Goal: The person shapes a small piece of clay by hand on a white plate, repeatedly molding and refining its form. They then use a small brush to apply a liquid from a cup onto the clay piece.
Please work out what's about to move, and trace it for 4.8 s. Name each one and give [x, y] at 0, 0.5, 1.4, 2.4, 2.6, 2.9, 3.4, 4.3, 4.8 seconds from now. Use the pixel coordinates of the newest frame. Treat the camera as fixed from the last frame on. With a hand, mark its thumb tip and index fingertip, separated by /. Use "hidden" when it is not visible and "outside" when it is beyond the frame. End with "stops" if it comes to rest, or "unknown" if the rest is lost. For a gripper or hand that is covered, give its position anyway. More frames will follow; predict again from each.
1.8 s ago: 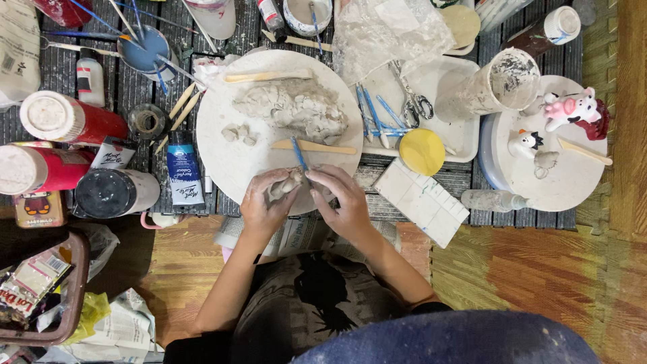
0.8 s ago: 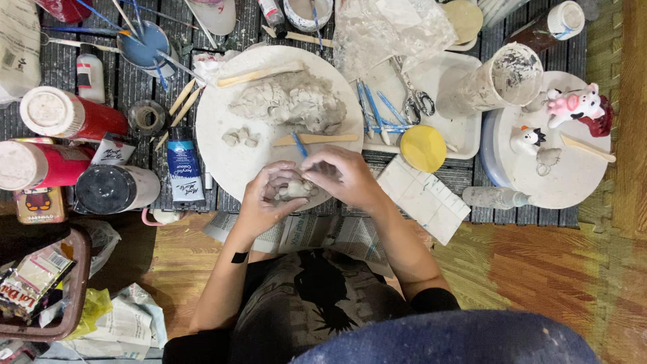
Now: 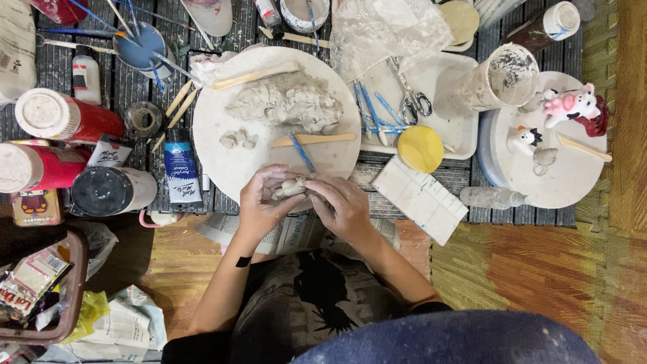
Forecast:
small gray clay figurine: [290, 188] [290, 187] [289, 195] [293, 195] [294, 195] [294, 194] [282, 193] [277, 206] [277, 202]
left hand: [302, 199]/[285, 169] [303, 197]/[284, 169] [292, 209]/[282, 164] [292, 206]/[291, 170] [294, 206]/[292, 169] [295, 205]/[291, 168] [268, 191]/[288, 166] [267, 196]/[296, 176] [266, 195]/[293, 174]
right hand: [310, 194]/[308, 181] [313, 198]/[312, 180] [308, 202]/[304, 185] [311, 195]/[308, 186] [318, 195]/[312, 185] [312, 201]/[308, 188] [304, 195]/[300, 176] [285, 189]/[283, 180] [294, 209]/[292, 203]

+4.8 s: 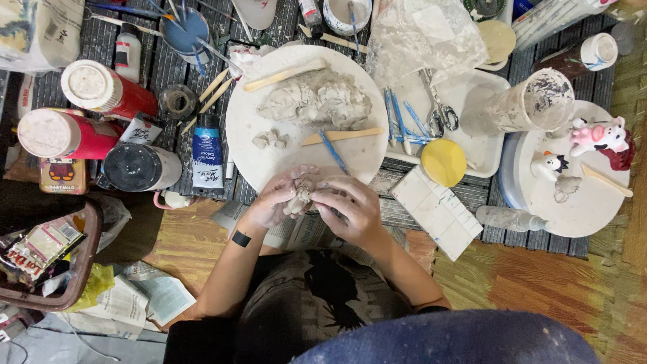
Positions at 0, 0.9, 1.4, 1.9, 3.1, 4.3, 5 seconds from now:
small gray clay figurine: [300, 195] [309, 194] [314, 187] [314, 184] [318, 185] [333, 175] [325, 175]
left hand: [291, 187]/[316, 170] [305, 192]/[318, 168] [316, 194]/[312, 162] [321, 195]/[309, 163] [325, 202]/[311, 162] [319, 195]/[321, 179] [313, 190]/[309, 156]
right hand: [318, 204]/[318, 197] [329, 203]/[329, 190] [342, 196]/[340, 185] [339, 192]/[338, 180] [342, 182]/[339, 166] [345, 182]/[346, 158] [335, 180]/[333, 156]

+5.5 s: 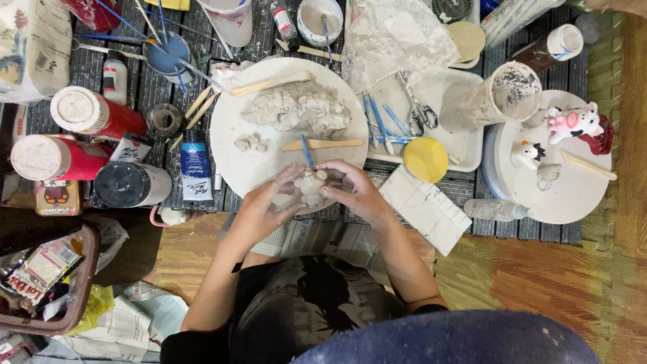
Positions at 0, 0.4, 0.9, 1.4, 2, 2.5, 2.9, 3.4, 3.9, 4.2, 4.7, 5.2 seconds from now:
left hand: [304, 209]/[296, 163] [303, 204]/[301, 178] [303, 198]/[296, 176] [287, 185]/[291, 175] [293, 194]/[293, 171] [297, 193]/[289, 167] [298, 192]/[289, 172] [293, 189]/[298, 170] [292, 191]/[291, 163] [298, 191]/[296, 171] [300, 196]/[299, 178] [296, 195]/[294, 174]
right hand: [322, 191]/[317, 167] [322, 180]/[314, 167] [317, 180]/[314, 173] [318, 181]/[310, 173] [319, 183]/[312, 168] [321, 183]/[318, 163] [321, 184]/[321, 159] [320, 183]/[325, 160] [322, 180]/[326, 161] [323, 181]/[321, 166] [324, 177]/[321, 174] [326, 174]/[319, 165]

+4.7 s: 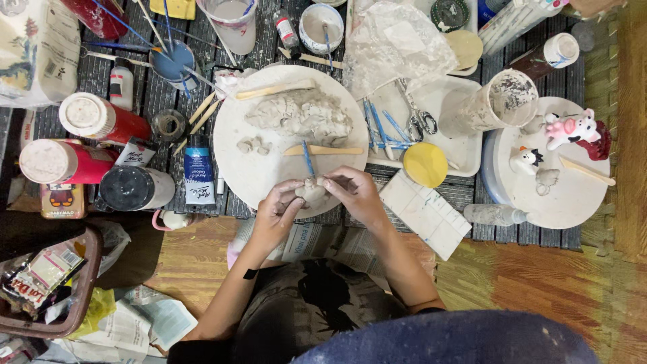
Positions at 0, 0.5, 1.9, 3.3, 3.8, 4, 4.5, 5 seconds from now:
small gray clay figurine: [311, 192] [309, 189] [279, 187] [321, 190] stops
left hand: [301, 202]/[301, 184] [297, 200]/[296, 180] [289, 213]/[274, 171] [310, 210]/[300, 187] [314, 209]/[309, 189] [315, 209]/[309, 187] [319, 214]/[302, 178] [318, 213]/[302, 173]
right hand: [325, 183]/[322, 180] [328, 180]/[320, 171] [319, 178]/[314, 167] [331, 204]/[328, 177] [334, 204]/[326, 185] [341, 209]/[329, 193] [343, 204]/[340, 180] [341, 210]/[349, 187]

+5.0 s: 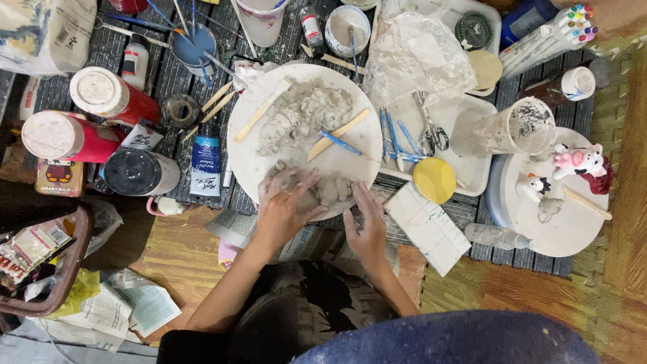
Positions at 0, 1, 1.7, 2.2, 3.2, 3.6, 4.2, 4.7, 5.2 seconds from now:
small gray clay figurine: [332, 189] [333, 190] [331, 192] [329, 196] [329, 195] [331, 194] [328, 195] [325, 196] [321, 200]
left hand: [325, 210]/[315, 169] [326, 209]/[315, 166] [325, 212]/[316, 164] [321, 212]/[312, 163] [309, 204]/[310, 194] [309, 210]/[306, 191] [309, 214]/[306, 196] [313, 214]/[298, 184] [312, 218]/[298, 183]
right hand: [347, 210]/[357, 187] [351, 198]/[357, 175] [350, 202]/[357, 178] [339, 222]/[353, 191] [332, 210]/[334, 181] [334, 209]/[340, 177] [330, 210]/[336, 180] [329, 211]/[335, 181] [322, 211]/[327, 179]

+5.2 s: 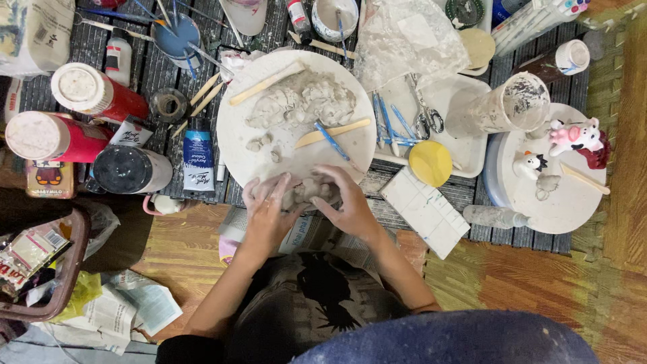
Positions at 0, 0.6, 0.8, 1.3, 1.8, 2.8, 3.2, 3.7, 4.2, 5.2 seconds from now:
left hand: [305, 209]/[287, 174] [300, 203]/[301, 185] [301, 202]/[302, 189] [308, 214]/[304, 177] [311, 205]/[309, 185] [311, 193]/[299, 180] [309, 197]/[306, 178] [310, 198]/[310, 181] [314, 198]/[305, 177] [315, 205]/[311, 184]
right hand: [314, 202]/[317, 169] [316, 202]/[318, 183] [316, 202]/[318, 184] [321, 204]/[328, 182] [318, 201]/[329, 182] [330, 185]/[333, 170] [325, 191]/[328, 175] [329, 195]/[329, 181] [325, 189]/[326, 173] [320, 200]/[324, 180]

